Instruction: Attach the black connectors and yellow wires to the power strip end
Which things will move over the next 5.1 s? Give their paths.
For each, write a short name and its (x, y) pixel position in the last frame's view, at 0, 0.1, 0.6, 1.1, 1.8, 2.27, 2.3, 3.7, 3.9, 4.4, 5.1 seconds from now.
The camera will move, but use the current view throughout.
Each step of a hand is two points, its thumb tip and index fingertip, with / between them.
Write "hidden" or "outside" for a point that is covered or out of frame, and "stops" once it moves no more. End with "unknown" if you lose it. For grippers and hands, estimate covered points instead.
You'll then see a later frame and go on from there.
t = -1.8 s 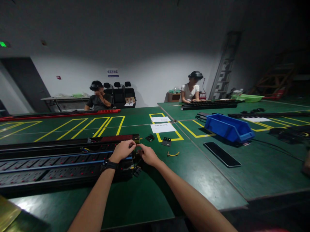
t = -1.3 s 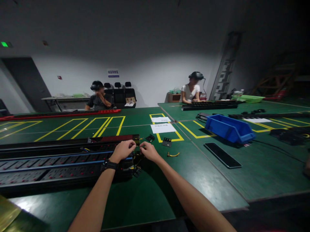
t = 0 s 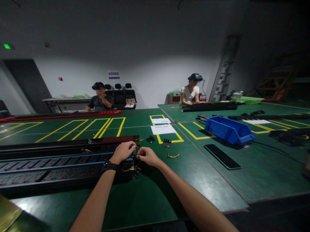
right hand: (138, 158)/(138, 156) (138, 157)/(138, 156) (138, 157)/(138, 156) (138, 157)/(138, 156) (138, 157)/(138, 156) (138, 158)/(138, 156) (138, 158)/(138, 156) (143, 148)/(143, 144) (162, 140)/(160, 137) (165, 143)/(165, 138) (165, 142)/(171, 133)

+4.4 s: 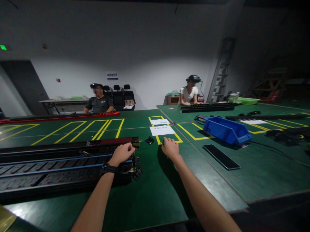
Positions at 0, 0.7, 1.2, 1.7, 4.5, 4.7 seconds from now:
black connector block: (163, 143) (167, 138) (165, 141) (141, 149) (139, 154) (140, 153)
right hand: (165, 144)/(164, 139) (164, 144)/(170, 134) (166, 143)/(167, 144) (143, 152)/(141, 149) (142, 158)/(136, 147) (142, 158)/(136, 147)

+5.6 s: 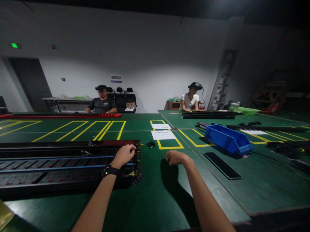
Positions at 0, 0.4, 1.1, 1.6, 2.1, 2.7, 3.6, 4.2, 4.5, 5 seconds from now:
black connector block: (151, 144) (151, 144) hidden hidden (152, 146) (153, 143) (145, 143) (146, 145) stops
short yellow wire: (170, 159) (157, 156) (142, 145) (143, 145) hidden hidden hidden hidden hidden hidden
right hand: (173, 165)/(167, 162) (160, 158)/(156, 157) (144, 147)/(144, 143) (146, 146)/(145, 143) (156, 142)/(153, 139) (152, 146)/(153, 141) (148, 146)/(146, 144) (144, 146)/(144, 145) (144, 147)/(144, 147) (150, 150)/(149, 146)

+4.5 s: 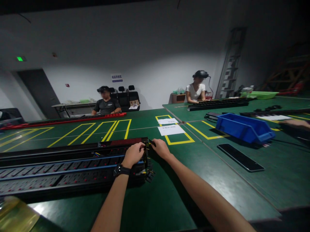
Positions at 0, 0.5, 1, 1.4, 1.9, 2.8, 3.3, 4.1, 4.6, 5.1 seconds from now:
black connector block: (150, 176) (150, 176) (155, 166) (157, 167) (158, 172) (169, 157) (168, 158) (170, 158) stops
right hand: (153, 144)/(152, 144) (159, 147)/(157, 142) (154, 168)/(151, 163) (152, 170)/(151, 169) (155, 173)/(155, 174) (169, 150)/(171, 154) (168, 152)/(168, 153) (156, 165)/(152, 158) (155, 173)/(146, 170) (151, 172)/(144, 173)

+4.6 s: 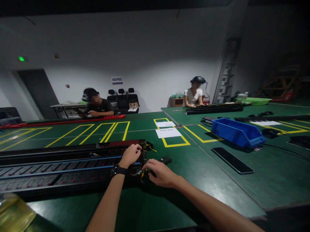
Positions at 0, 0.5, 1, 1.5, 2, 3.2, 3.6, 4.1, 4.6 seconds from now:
black connector block: hidden hidden hidden hidden hidden (168, 143) (180, 143) (179, 144) (178, 144)
left hand: (138, 151)/(141, 150) (139, 150)/(142, 150) (138, 150)/(141, 150) (139, 150)/(141, 150) (139, 150)/(141, 150) (142, 158)/(143, 158) (140, 157)/(139, 160) (136, 156)/(137, 157) (138, 157)/(140, 161)
right hand: (151, 174)/(142, 171) (147, 173)/(141, 174) (147, 176)/(138, 173) (147, 161)/(148, 164) (172, 146)/(175, 152) (173, 140)/(170, 140) (186, 141)/(183, 141) (184, 141)/(182, 142) (183, 142)/(180, 142)

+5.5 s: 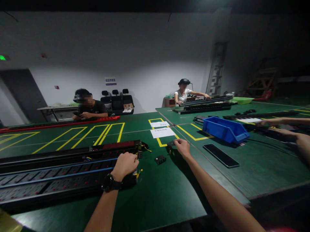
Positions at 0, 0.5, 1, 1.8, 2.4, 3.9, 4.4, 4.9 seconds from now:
black connector block: (171, 144) (171, 144) (172, 147) (175, 149) stops
black connector block: (145, 146) (145, 146) (145, 146) (145, 146) (145, 146) (145, 146) (150, 142) (150, 142)
short yellow wire: hidden hidden hidden (146, 154) (162, 145) hidden (169, 154) (169, 154)
left hand: (137, 159)/(135, 164) (136, 163)/(135, 165) (134, 151)/(134, 153) (148, 151)/(147, 155) (136, 145)/(137, 144) (136, 154)/(136, 154) (136, 155)/(136, 155) (133, 155)/(134, 155)
right hand: (176, 141)/(173, 142) (176, 141)/(173, 142) (177, 145)/(178, 146) (156, 145)/(154, 150) (162, 147)/(162, 149) (156, 142)/(154, 143) (147, 148)/(147, 149) (154, 147)/(154, 148)

